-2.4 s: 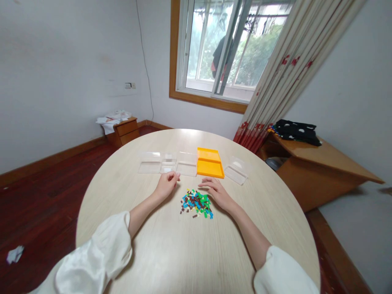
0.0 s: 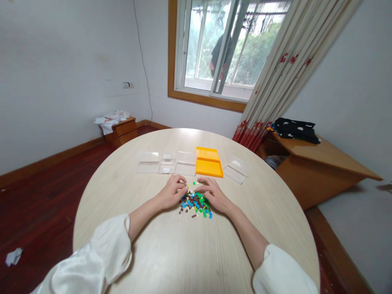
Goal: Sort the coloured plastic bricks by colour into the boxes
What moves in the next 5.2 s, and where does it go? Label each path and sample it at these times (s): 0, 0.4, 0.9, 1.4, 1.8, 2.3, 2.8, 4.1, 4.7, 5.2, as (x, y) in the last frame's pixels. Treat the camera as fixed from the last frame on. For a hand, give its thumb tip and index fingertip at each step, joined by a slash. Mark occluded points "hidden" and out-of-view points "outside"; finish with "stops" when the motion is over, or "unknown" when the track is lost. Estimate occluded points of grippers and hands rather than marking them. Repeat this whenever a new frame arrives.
left hand: (188, 188)/(188, 196) (187, 187)/(190, 190) (185, 184)/(184, 193) (190, 193)/(191, 197) (190, 193)/(192, 195) (189, 194)/(189, 198) (191, 195)/(190, 199) (193, 200)/(196, 197) (186, 187)/(188, 191) (183, 183)/(183, 188)
right hand: (205, 194)/(194, 193) (206, 192)/(195, 190) (206, 189)/(203, 195) (206, 191)/(197, 192) (204, 193)/(195, 194) (206, 194)/(200, 199) (205, 194)/(194, 192) (207, 189)/(202, 196) (207, 189)/(203, 195) (208, 188)/(203, 192)

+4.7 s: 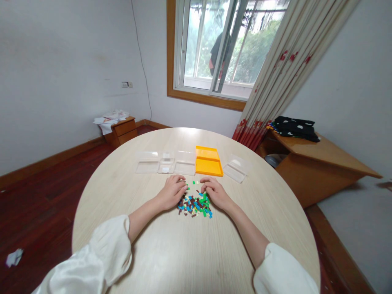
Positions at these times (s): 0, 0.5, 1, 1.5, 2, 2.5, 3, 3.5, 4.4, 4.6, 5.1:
left hand: (186, 186)/(188, 190) (182, 182)/(183, 187) (184, 184)/(185, 187) (187, 188)/(192, 184) (188, 185)/(190, 182) (190, 189)/(194, 185) (181, 179)/(183, 185) (186, 187)/(186, 195) (183, 189)/(185, 191) (186, 192)/(186, 192) (187, 192)/(186, 194)
right hand: (207, 188)/(202, 194) (208, 187)/(202, 191) (207, 189)/(199, 189) (206, 188)/(196, 184) (207, 187)/(197, 184) (206, 187)/(200, 192) stops

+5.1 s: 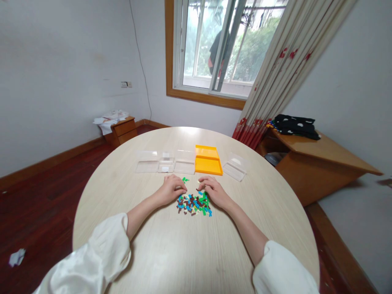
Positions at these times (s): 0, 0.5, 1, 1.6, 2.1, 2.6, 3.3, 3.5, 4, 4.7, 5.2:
long green brick: (184, 179) (184, 179) (184, 179) (184, 179) (182, 180) (180, 181) (180, 181) (180, 181) (180, 181) (178, 183) (177, 184)
left hand: (186, 191)/(186, 192) (186, 187)/(185, 188) (177, 180)/(184, 180) (177, 183)/(183, 183) (178, 185)/(186, 180) (173, 181)/(178, 183) (172, 187)/(178, 190) (171, 190)/(181, 191) (175, 190)/(181, 190) (178, 188)/(180, 184) (177, 186)/(178, 186)
right hand: (205, 187)/(199, 192) (204, 189)/(197, 193) (205, 188)/(194, 184) (202, 185)/(195, 180) (201, 187)/(193, 182) (203, 184)/(196, 180) (206, 185)/(196, 181) (205, 186)/(195, 183) (205, 188)/(198, 190) (207, 185)/(199, 186) (207, 185)/(199, 186)

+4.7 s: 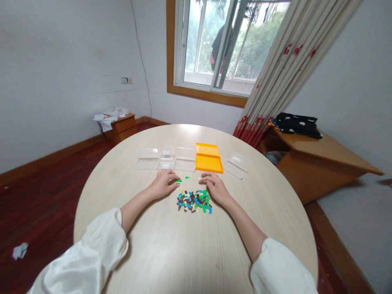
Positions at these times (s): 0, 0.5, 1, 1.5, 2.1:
long green brick: (179, 180) (178, 181) (146, 155) (148, 163) (148, 163)
long green brick: (178, 184) (178, 183) (147, 156) (149, 160) (151, 166)
left hand: (179, 185)/(181, 181) (178, 183)/(179, 183) (145, 157)/(147, 156) (155, 161)/(156, 157) (189, 178)/(191, 178)

